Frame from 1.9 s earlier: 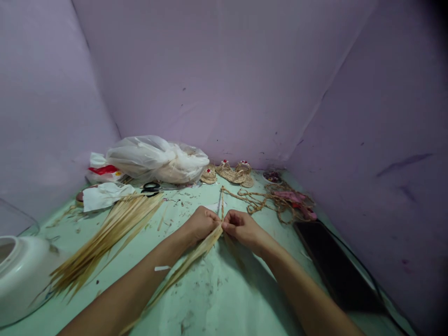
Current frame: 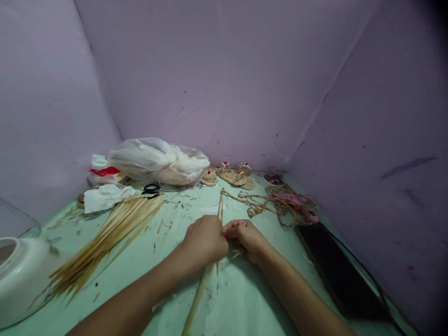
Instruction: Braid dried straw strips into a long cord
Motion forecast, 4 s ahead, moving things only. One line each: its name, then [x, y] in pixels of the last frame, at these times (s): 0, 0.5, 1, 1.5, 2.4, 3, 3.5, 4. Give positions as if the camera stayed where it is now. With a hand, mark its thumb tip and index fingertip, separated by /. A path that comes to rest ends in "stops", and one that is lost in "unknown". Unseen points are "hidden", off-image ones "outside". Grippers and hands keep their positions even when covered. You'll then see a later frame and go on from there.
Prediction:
braided straw cord with loose ends: [221, 227] [223, 230] [222, 230] [222, 231] [223, 237] [220, 239] [219, 236] [223, 231]
left hand: [221, 242]/[219, 243] [231, 248]/[230, 247] [225, 235]/[222, 241] [223, 238]/[220, 243] [223, 243]/[220, 245] [221, 242]/[217, 242] [211, 243]/[211, 246] [232, 260]/[231, 258]
right hand: [226, 236]/[223, 235] [223, 235]/[225, 235] [220, 237]/[224, 240] [223, 236]/[222, 240] [225, 252]/[224, 254] [224, 240]/[222, 241] [222, 241]/[225, 245] [226, 242]/[228, 242]

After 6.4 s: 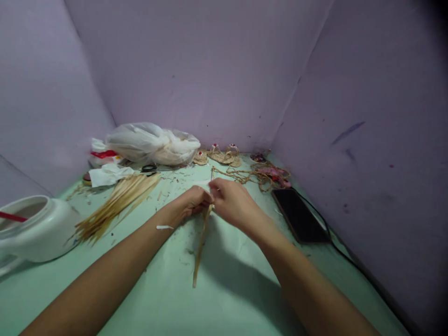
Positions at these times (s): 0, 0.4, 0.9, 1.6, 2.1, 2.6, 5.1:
left hand: [213, 201]/[208, 201] [211, 201]/[209, 203] [205, 203]/[202, 204] [207, 191]/[207, 196] [208, 204]/[207, 204] [211, 204]/[208, 205] [207, 205]/[205, 206]
right hand: [215, 195]/[213, 196] [212, 200]/[213, 203] [212, 201]/[214, 203] [211, 200]/[212, 203] [215, 204]/[211, 204] [213, 208]/[213, 210] [210, 209]/[209, 213]

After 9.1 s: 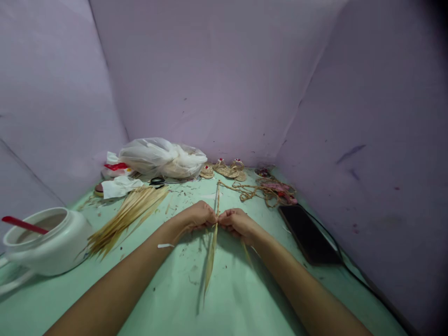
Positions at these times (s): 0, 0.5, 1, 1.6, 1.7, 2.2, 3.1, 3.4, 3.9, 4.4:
single dried straw strip: hidden hidden hidden hidden hidden [160, 208] [184, 242] [188, 242] [189, 239] [191, 239]
left hand: [217, 222]/[211, 223] [211, 224]/[211, 228] [140, 185]/[142, 184] [151, 201]/[151, 198] [150, 200]/[150, 197] [161, 197]/[163, 194] [210, 224]/[209, 220] [212, 231]/[214, 226] [212, 226]/[210, 227] [212, 222]/[213, 224]

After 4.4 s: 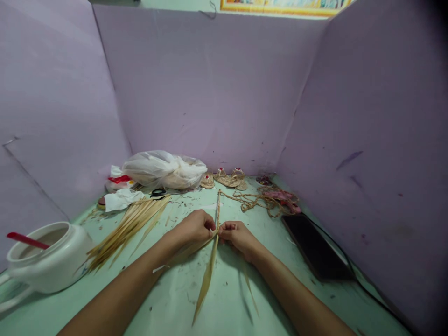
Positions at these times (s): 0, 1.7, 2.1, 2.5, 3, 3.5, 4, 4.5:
single dried straw strip: [190, 253] [198, 249] [231, 254] [208, 281] [269, 282] [271, 278] [261, 288] [280, 278]
right hand: [219, 234]/[220, 235] [221, 234]/[219, 237] [221, 236]/[221, 234] [222, 234]/[223, 232] [223, 235]/[223, 236] [224, 235]/[226, 238] [226, 238]/[228, 241] [225, 242]/[221, 243]

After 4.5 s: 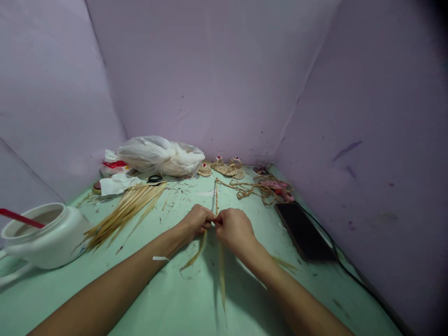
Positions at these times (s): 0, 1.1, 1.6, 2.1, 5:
right hand: [219, 226]/[216, 227] [214, 221]/[216, 226] [213, 222]/[212, 221] [209, 222]/[211, 222] [213, 224]/[212, 223]

